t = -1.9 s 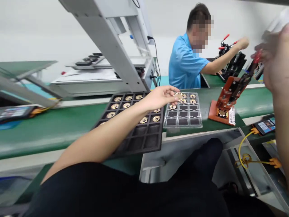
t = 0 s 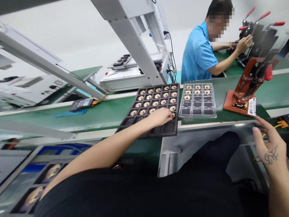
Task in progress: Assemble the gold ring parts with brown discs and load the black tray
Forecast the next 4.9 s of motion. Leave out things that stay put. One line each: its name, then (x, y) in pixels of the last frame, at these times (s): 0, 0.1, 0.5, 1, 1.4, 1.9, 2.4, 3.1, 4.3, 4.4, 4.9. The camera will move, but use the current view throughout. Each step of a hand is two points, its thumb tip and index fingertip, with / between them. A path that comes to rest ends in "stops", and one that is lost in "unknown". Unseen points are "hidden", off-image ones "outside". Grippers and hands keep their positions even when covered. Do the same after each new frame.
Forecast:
gold ring part: (187, 98) (187, 98) (187, 98) (214, 98) outside hidden hidden hidden hidden hidden hidden
left hand: (172, 118)/(171, 121) (171, 119)/(169, 121) (185, 101)/(184, 102) (211, 98)/(212, 99) outside unknown
right hand: (254, 129)/(259, 115) (257, 133)/(261, 119) (258, 141)/(259, 128) (268, 149)/(261, 145) outside unknown

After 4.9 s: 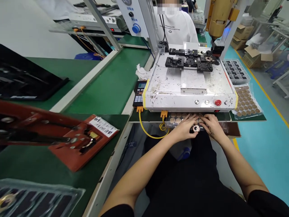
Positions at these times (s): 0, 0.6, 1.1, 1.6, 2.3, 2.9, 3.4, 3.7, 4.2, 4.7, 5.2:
gold ring part: (196, 128) (196, 126) (199, 122) (190, 131) (189, 134) (190, 134) (189, 133) (187, 129) (178, 133) (152, 140) (123, 129)
brown disc: hidden hidden (212, 122) (204, 127) (190, 134) (190, 135) (189, 133) (188, 130) (179, 133) (156, 137) (133, 124)
left hand: (196, 133)/(198, 127) (196, 131)/(197, 126) (202, 127)/(200, 120) (189, 128)/(192, 125) (187, 134)/(192, 127) (191, 135)/(194, 127) (190, 137)/(192, 127) (188, 134)/(183, 124) (180, 137)/(180, 134) (152, 138)/(153, 136) outside
right hand: (202, 123)/(199, 119) (205, 136)/(202, 136) (216, 122)/(213, 119) (204, 125)/(206, 126) (193, 132)/(197, 136) (193, 133)/(196, 137) (192, 134)/(196, 132) (189, 131)/(191, 132) (179, 135)/(180, 133) (163, 141)/(149, 134) (137, 133)/(128, 118)

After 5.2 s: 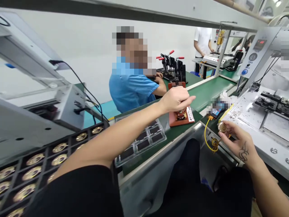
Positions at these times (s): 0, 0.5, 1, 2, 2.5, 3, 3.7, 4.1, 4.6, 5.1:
gold ring part: (181, 116) (181, 116) (179, 115) (118, 117) (66, 187) (70, 202) hidden hidden hidden hidden
gold ring part: (222, 127) (203, 117) (187, 111) (182, 117) stops
gold ring part: (150, 118) (150, 118) (150, 118) (150, 118) (150, 118) (150, 118) (164, 115) (228, 135) outside outside
brown disc: (222, 127) (203, 117) (187, 111) hidden hidden hidden hidden hidden hidden hidden
red-handled toggle press lever: (182, 96) (176, 70) (176, 70) (177, 68) (180, 93) stops
left hand: (195, 95)/(181, 101) (170, 93)/(169, 96) (182, 118)/(180, 116) (123, 120)/(118, 114) (66, 191)/(67, 191) (111, 153)/(115, 152) (164, 117)/(161, 117) (225, 134)/(230, 136) (274, 148)/outside outside
right hand: (220, 133)/(221, 122) (200, 120)/(200, 114) (188, 116)/(188, 113) (170, 54)/(166, 59) unknown

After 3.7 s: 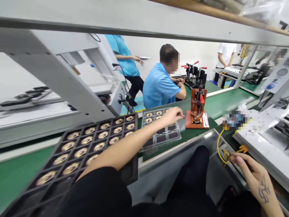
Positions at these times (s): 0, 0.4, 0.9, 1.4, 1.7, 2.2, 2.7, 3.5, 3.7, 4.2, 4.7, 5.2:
gold ring part: hidden outside outside outside outside outside outside (275, 192) (262, 191) (260, 191) (258, 191) (273, 191)
gold ring part: (182, 116) (248, 145) outside hidden hidden outside outside outside stops
left hand: (183, 118)/(181, 118) (243, 143)/(249, 147) outside outside outside outside outside (267, 193)/(275, 190) (257, 194)/(265, 193) (255, 195)/(264, 195) (253, 193)/(262, 194) (270, 195)/(278, 192)
right hand: (236, 159)/(232, 157) (242, 155)/(246, 138) outside outside outside outside outside outside outside (275, 198)/(271, 189) (271, 214)/(266, 209) outside

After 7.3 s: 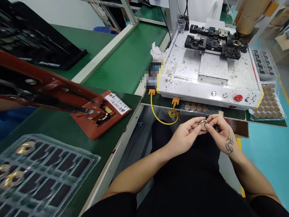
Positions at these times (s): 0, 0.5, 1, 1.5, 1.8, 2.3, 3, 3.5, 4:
gold ring part: (103, 119) (103, 119) (103, 119) (103, 119) (103, 119) (103, 119) (99, 116) (81, 123) outside
gold ring part: (204, 125) (200, 122) (197, 121) (195, 123) (184, 123) (157, 118) (102, 110) (95, 112) (96, 114)
brown disc: (204, 126) (200, 122) (197, 121) (195, 123) (186, 121) (162, 114) (111, 106) (102, 110) (102, 112)
left hand: (205, 127)/(207, 119) (199, 127)/(199, 112) (198, 126)/(197, 122) (196, 125)/(194, 124) (185, 126)/(184, 119) outside (91, 122)/(90, 121) (79, 131)/(73, 126) outside
right hand: (206, 124)/(209, 129) (201, 124)/(202, 125) (199, 121)/(199, 120) (195, 128)/(194, 115) (190, 128)/(185, 117) (162, 123)/(158, 110) (113, 113)/(111, 105) (107, 114)/(105, 108) (103, 119)/(98, 115)

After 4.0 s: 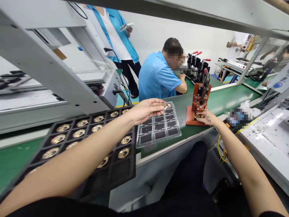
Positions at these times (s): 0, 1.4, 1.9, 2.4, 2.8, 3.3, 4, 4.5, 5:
gold ring part: (165, 105) (84, 172) hidden hidden hidden hidden hidden hidden hidden
gold ring part: (159, 114) (159, 114) (159, 112) (173, 109) (248, 147) outside outside outside outside
left hand: (168, 108)/(166, 104) (80, 176)/(80, 178) (158, 115)/(157, 115) (174, 112)/(173, 111) (249, 151)/(249, 153) outside outside outside outside

